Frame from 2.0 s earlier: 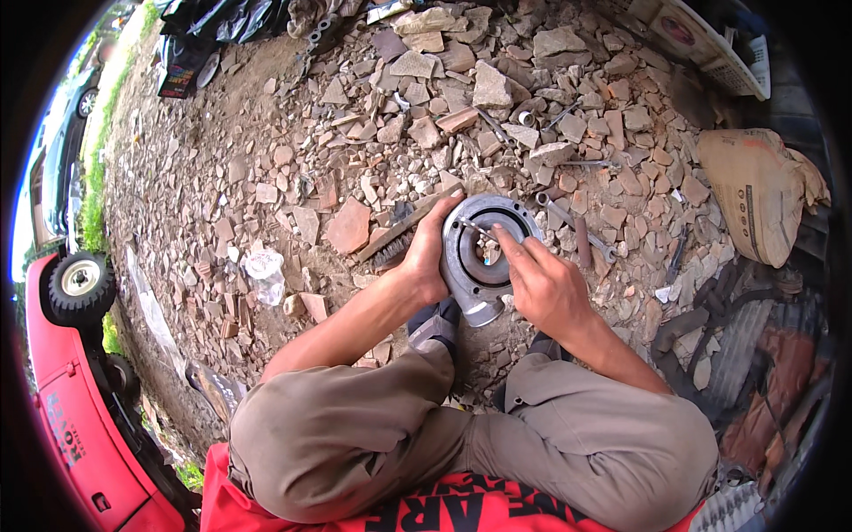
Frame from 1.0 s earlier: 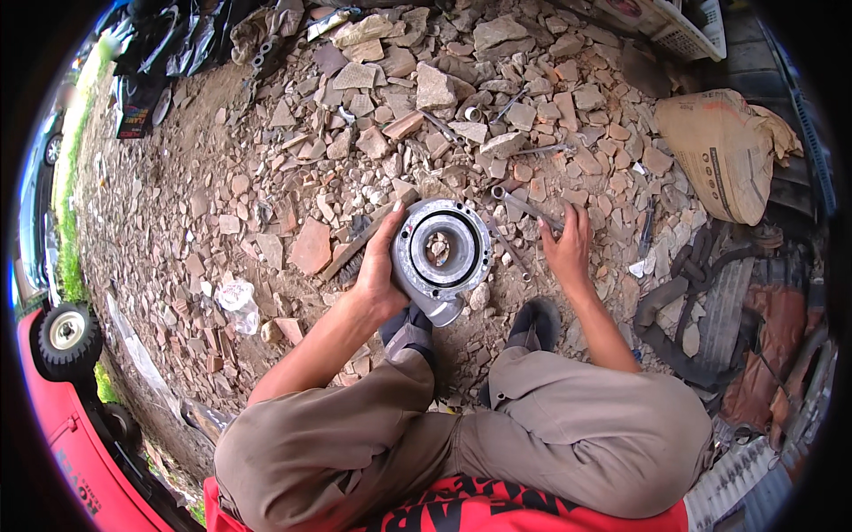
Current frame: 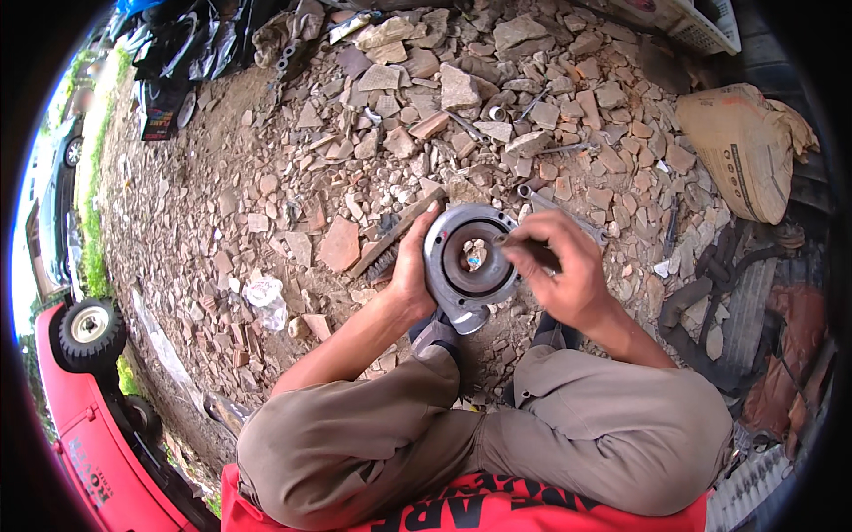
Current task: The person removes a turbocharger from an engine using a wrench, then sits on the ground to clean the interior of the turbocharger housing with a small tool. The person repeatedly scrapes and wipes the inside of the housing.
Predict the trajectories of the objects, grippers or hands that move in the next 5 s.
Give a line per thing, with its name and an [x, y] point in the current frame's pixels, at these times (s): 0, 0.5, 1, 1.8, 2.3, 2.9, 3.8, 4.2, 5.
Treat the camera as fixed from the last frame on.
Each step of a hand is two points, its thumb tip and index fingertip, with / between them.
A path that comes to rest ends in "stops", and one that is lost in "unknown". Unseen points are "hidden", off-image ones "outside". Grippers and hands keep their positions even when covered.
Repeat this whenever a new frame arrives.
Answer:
silver turbocharger housing: [473, 258] [490, 271] [478, 258] [472, 256] [464, 260] [458, 250] stops
folded brown sandpaper: [527, 249] [445, 262] [544, 177] [501, 261] [450, 249] [423, 239] [454, 198] [558, 181] [570, 173]
left hand: [433, 205]/[475, 216] [436, 216]/[480, 224] [433, 212]/[478, 212] [430, 216]/[466, 213] [429, 217]/[469, 218] [407, 210]/[467, 209] [411, 216]/[452, 220] [418, 217]/[446, 215] [419, 215]/[449, 206]
right hand: [509, 254]/[522, 237] [447, 260]/[453, 247] [531, 170]/[536, 165] [485, 252]/[516, 245] [470, 257]/[470, 241] [438, 320]/[439, 249] [496, 231]/[477, 200] [545, 222]/[550, 201] [528, 265]/[536, 243]

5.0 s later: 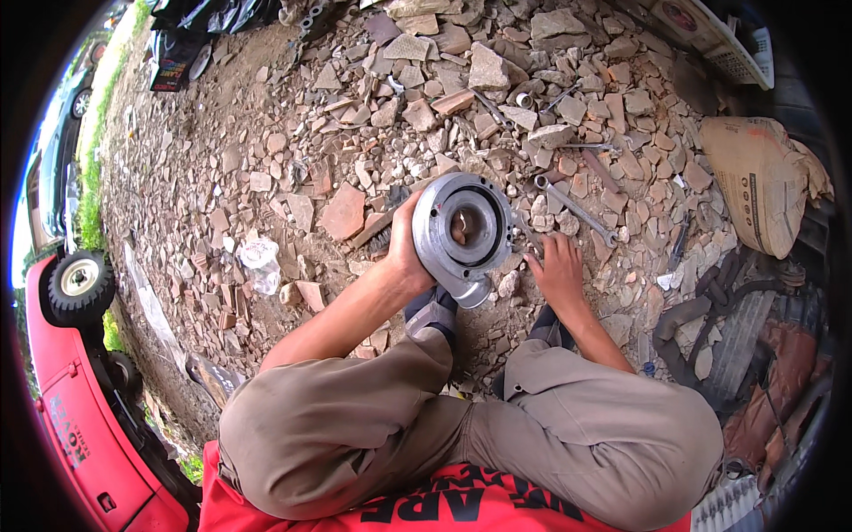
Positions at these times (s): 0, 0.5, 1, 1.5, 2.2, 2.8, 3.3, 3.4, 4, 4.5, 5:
silver turbocharger housing: [462, 231] [461, 234] [470, 238] [470, 237] [470, 241] [469, 241] [469, 243] [469, 242] [470, 245] [490, 218] [460, 239]
small steel wrench: [528, 234] [537, 224] [486, 246] [476, 240] [497, 244] [475, 240] [480, 243] [521, 250] [537, 228] stops
folded brown sandpaper: [599, 170] [599, 170] [599, 170] [599, 170] [599, 170] [599, 170] [599, 170] [599, 170] [599, 170] [594, 169] [553, 193]
left hand: [433, 190]/[465, 186] [423, 189]/[455, 200] [435, 194]/[466, 210] [432, 191]/[468, 203] [434, 190]/[473, 199] [432, 191]/[465, 204] [431, 195]/[468, 203] [432, 191]/[472, 201] [450, 203]/[482, 205] [461, 165]/[496, 178] [432, 197]/[466, 201]
right hand: [532, 258]/[544, 236] [552, 233]/[557, 231] [506, 262]/[507, 243] [506, 266]/[509, 252] [513, 272]/[516, 261] [501, 268]/[501, 252] [504, 272]/[497, 240] [510, 278]/[504, 243] [565, 207]/[569, 198] [595, 183]/[603, 164] [550, 209]/[555, 197]

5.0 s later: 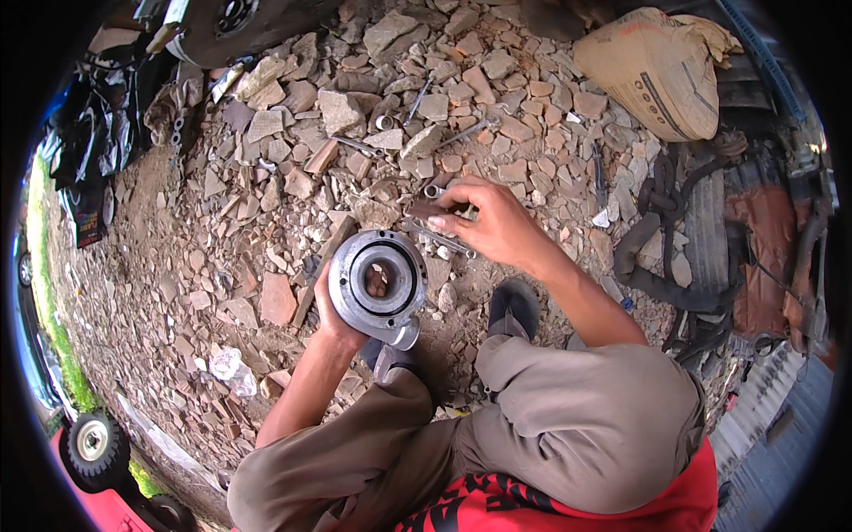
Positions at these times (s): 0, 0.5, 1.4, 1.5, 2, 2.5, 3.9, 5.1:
silver turbocharger housing: [378, 283] [381, 280] [377, 296] [386, 295] [391, 301] [397, 303] [357, 278] [350, 283]
folded brown sandpaper: [429, 210] [424, 248] [362, 278] [364, 321] [367, 306] [373, 298] [443, 216] [390, 277]
left hand: [337, 257]/[367, 247] [339, 253]/[375, 238] [338, 263]/[379, 251] [338, 267]/[380, 260] [344, 268]/[389, 261] [349, 263]/[395, 257] [314, 252]/[335, 252] [300, 260]/[331, 273]
right hand: [440, 222]/[443, 206] [438, 249]/[424, 227] [371, 307]/[359, 292] [373, 344]/[359, 333] [376, 335]/[366, 323] [382, 301]/[375, 291] [445, 223]/[437, 206] [427, 302]/[397, 302]

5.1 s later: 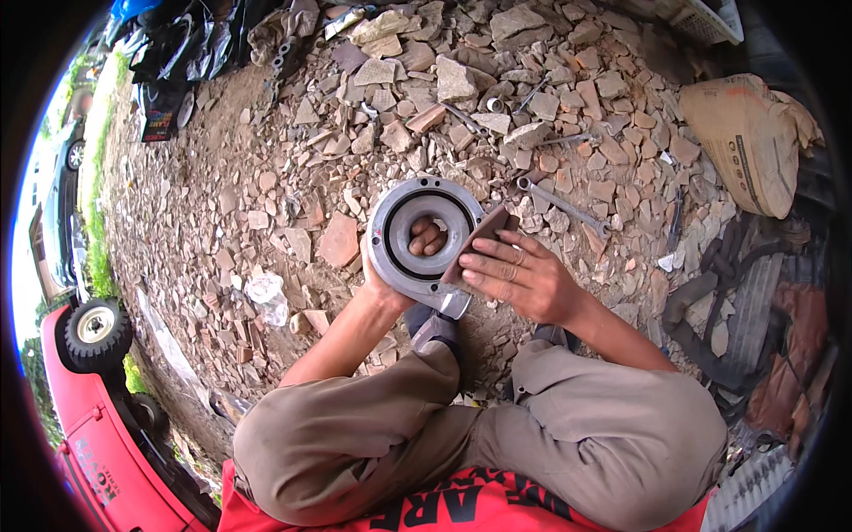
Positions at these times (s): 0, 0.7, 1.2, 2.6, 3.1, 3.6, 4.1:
silver turbocharger housing: [426, 242] [421, 241] [419, 241] [437, 249] [453, 268] [450, 251] [446, 254]
folded brown sandpaper: [475, 245] [485, 249] [490, 232] [507, 195] [449, 241] [472, 236] [535, 195]
left hand: [383, 206]/[411, 226] [380, 204]/[405, 230] [377, 211]/[404, 234] [402, 209]/[436, 215] [422, 212]/[469, 222] [387, 202]/[451, 216] [373, 238]/[446, 231]
right hand: [496, 283]/[470, 273] [500, 285]/[476, 273] [501, 275]/[470, 263] [509, 230]/[486, 198] [458, 278]/[423, 262] [491, 275]/[463, 264] [540, 207]/[532, 192]

